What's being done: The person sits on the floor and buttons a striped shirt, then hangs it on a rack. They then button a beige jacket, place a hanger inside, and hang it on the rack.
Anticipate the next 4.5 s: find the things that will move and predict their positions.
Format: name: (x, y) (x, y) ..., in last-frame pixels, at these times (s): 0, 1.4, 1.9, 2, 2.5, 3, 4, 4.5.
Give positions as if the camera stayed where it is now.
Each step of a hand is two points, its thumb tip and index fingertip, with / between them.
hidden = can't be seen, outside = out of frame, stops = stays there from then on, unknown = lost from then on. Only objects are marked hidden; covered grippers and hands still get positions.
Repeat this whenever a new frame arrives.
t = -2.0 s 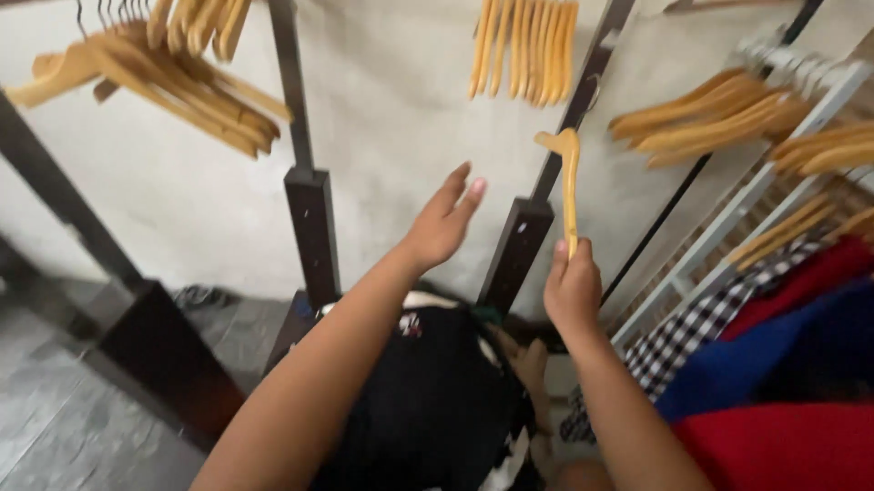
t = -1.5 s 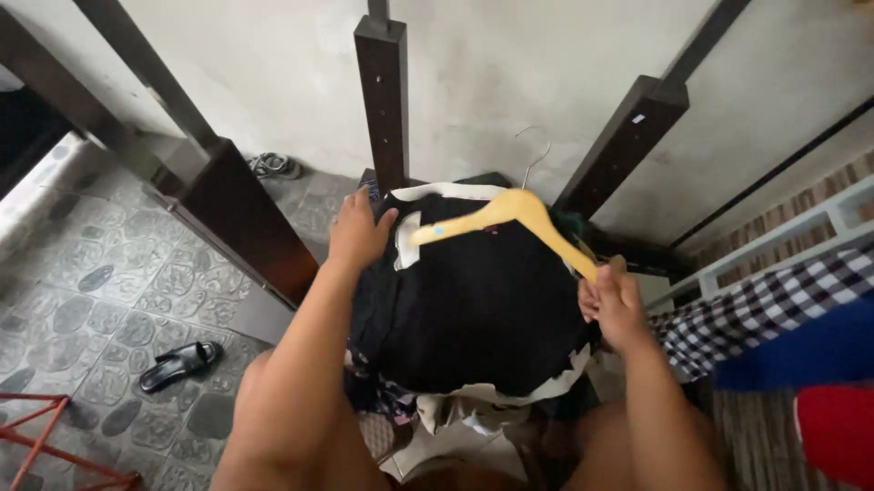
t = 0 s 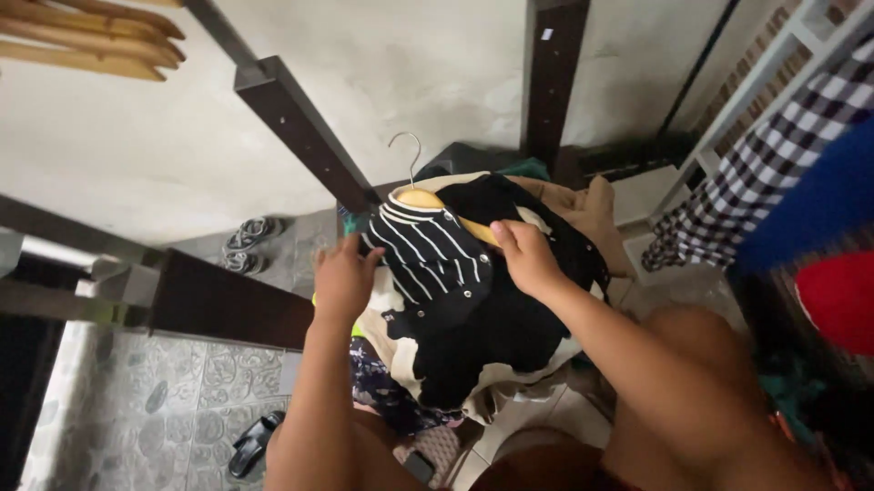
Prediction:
wooden hanger: (426, 203) (412, 221) (415, 219) (415, 218) (432, 229) (420, 219) (432, 232) (445, 231)
black and white striped shirt: (471, 293) (432, 293) (445, 296) (444, 296) (429, 310) (419, 320) (421, 325) (414, 335)
left hand: (385, 252)/(361, 238) (399, 240)/(378, 238) (403, 241)/(382, 249) (403, 240)/(383, 248) (413, 244)/(394, 251) (411, 248)/(382, 210) (456, 271)/(450, 256) (470, 285)/(476, 260)
right hand: (497, 222)/(496, 249) (498, 216)/(480, 224) (504, 237)/(526, 181) (490, 234)/(510, 219) (546, 188)/(542, 195) (470, 273)/(475, 249) (480, 260)/(469, 246) (494, 237)/(488, 229)

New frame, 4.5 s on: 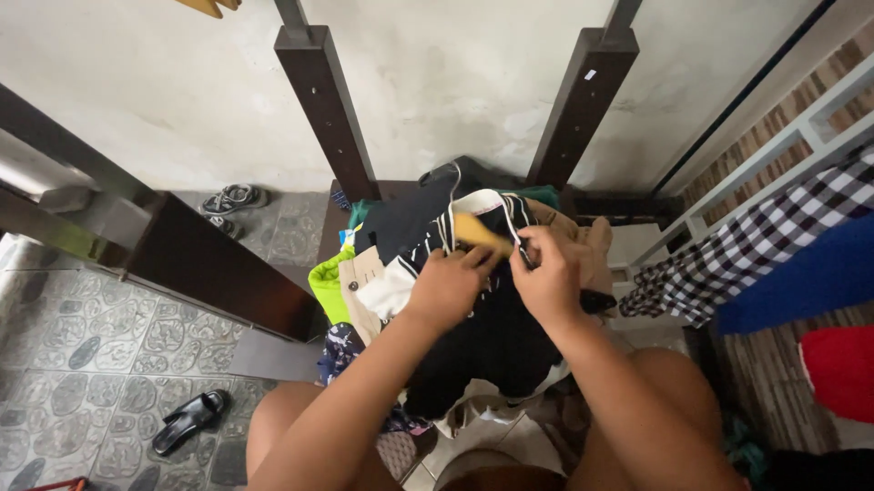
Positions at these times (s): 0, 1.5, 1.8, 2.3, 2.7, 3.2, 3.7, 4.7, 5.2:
black and white striped shirt: (481, 311) (485, 307) (487, 309) (485, 305) (485, 304) (484, 303) (482, 301) (477, 293) (471, 295)
left hand: (483, 286)/(494, 263) (486, 271)/(481, 265) (489, 276)/(484, 269) (488, 274)/(484, 269) (491, 271)/(483, 266) (481, 268)/(474, 262) (478, 265)/(468, 256) (469, 291)/(464, 281) (472, 309)/(460, 300)
right hand: (520, 244)/(519, 235) (489, 258)/(487, 250) (498, 258)/(492, 248) (501, 264)/(488, 248) (498, 266)/(489, 238) (491, 266)/(487, 237) (496, 246)/(495, 232) (512, 260)/(520, 250) (484, 305)/(471, 293)

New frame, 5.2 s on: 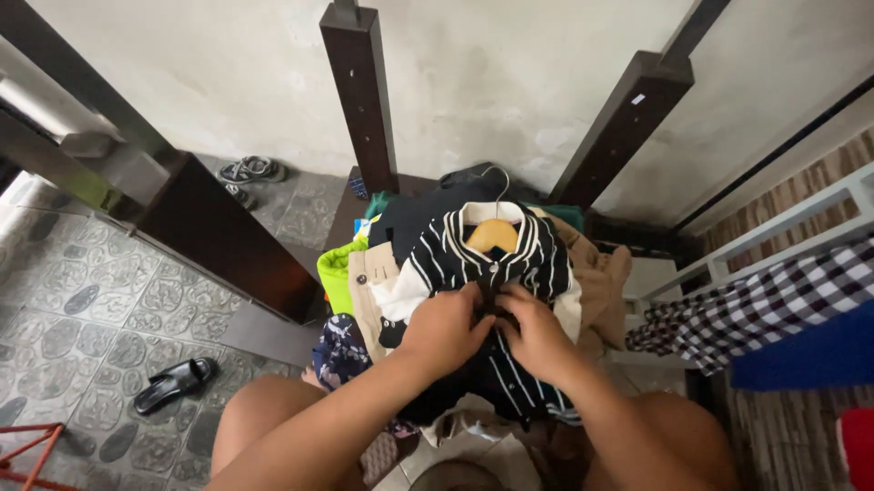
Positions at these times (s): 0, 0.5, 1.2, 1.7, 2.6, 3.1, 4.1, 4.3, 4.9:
left hand: (485, 321)/(473, 310) (469, 329)/(461, 321) (487, 310)/(485, 310) (509, 312)/(501, 307) (497, 306)/(484, 300) (496, 306)/(492, 299) (495, 307)/(496, 302) (493, 305)/(496, 300) (477, 315)/(470, 316)
right hand: (497, 318)/(485, 304) (494, 321)/(509, 255) (509, 314)/(512, 305) (516, 302)/(518, 292) (508, 311)/(507, 301) (507, 304)/(514, 300) (507, 302)/(509, 294) (505, 303)/(509, 296) (528, 319)/(545, 326)

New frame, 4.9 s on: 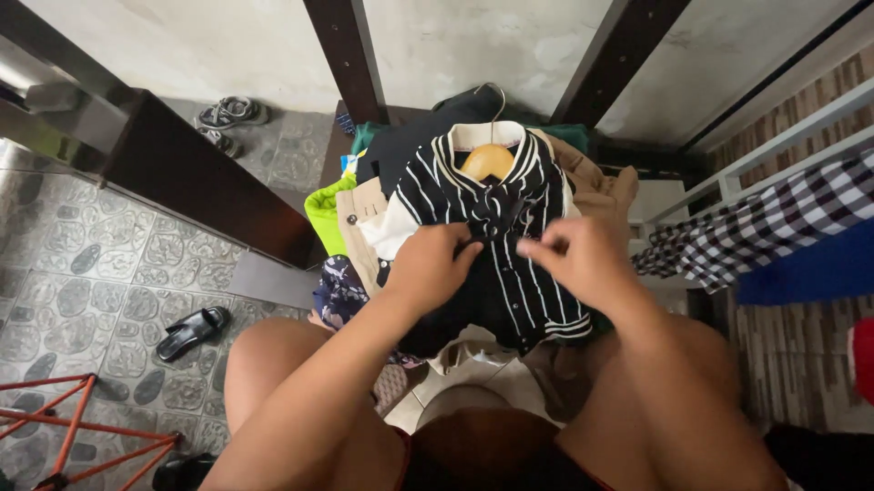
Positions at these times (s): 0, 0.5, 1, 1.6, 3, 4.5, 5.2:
left hand: (473, 250)/(466, 252) (495, 243)/(482, 262) (497, 271)/(500, 234) (502, 260)/(505, 263) (498, 254)/(493, 253) (501, 268)/(499, 250) (504, 274)/(488, 258)
right hand: (527, 251)/(545, 257) (517, 258)/(520, 256) (516, 251)/(525, 239) (523, 250)/(535, 260) (515, 261)/(519, 218) (510, 262)/(517, 236) (515, 237)/(526, 219)

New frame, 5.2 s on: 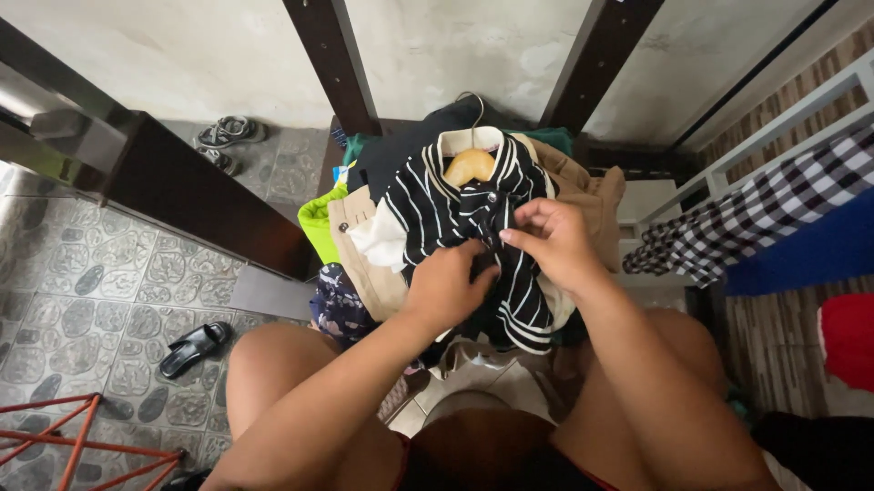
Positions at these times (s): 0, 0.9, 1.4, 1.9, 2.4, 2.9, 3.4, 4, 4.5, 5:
left hand: (493, 275)/(478, 260) (472, 241)/(480, 263) (470, 244)/(458, 255) (481, 273)/(502, 213) (458, 254)/(460, 247) (467, 266)/(468, 258) (494, 268)/(479, 275) (497, 278)/(494, 249) (475, 254)/(476, 261) (503, 267)/(483, 280)
right hand: (503, 239)/(513, 221) (525, 236)/(524, 229) (505, 251)/(527, 214) (498, 247)/(499, 241) (479, 276)/(500, 231) (515, 273)/(513, 235) (504, 263)/(514, 243) (508, 245)/(512, 235) (508, 256)/(512, 250) (511, 264)/(515, 257)

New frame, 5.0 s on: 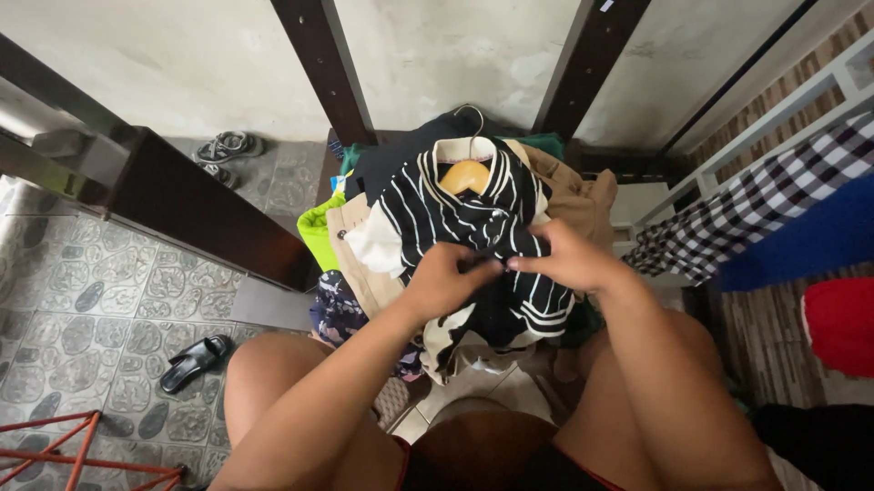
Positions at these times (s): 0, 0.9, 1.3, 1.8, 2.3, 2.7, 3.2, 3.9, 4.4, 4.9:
left hand: (498, 268)/(479, 281) (482, 260)/(469, 243) (490, 266)/(478, 236) (495, 263)/(480, 232) (492, 262)/(478, 234) (497, 271)/(483, 232) (495, 269)/(479, 238) (486, 265)/(474, 243) (479, 268)/(483, 252) (500, 303)/(503, 256)
right hand: (506, 265)/(510, 258) (507, 262)/(510, 253) (505, 256)/(513, 247) (501, 251)/(509, 247) (506, 252)/(511, 249) (502, 257)/(510, 252) (501, 257)/(510, 257) (499, 256)/(511, 249) (541, 250)/(529, 233) (537, 237)/(529, 218)

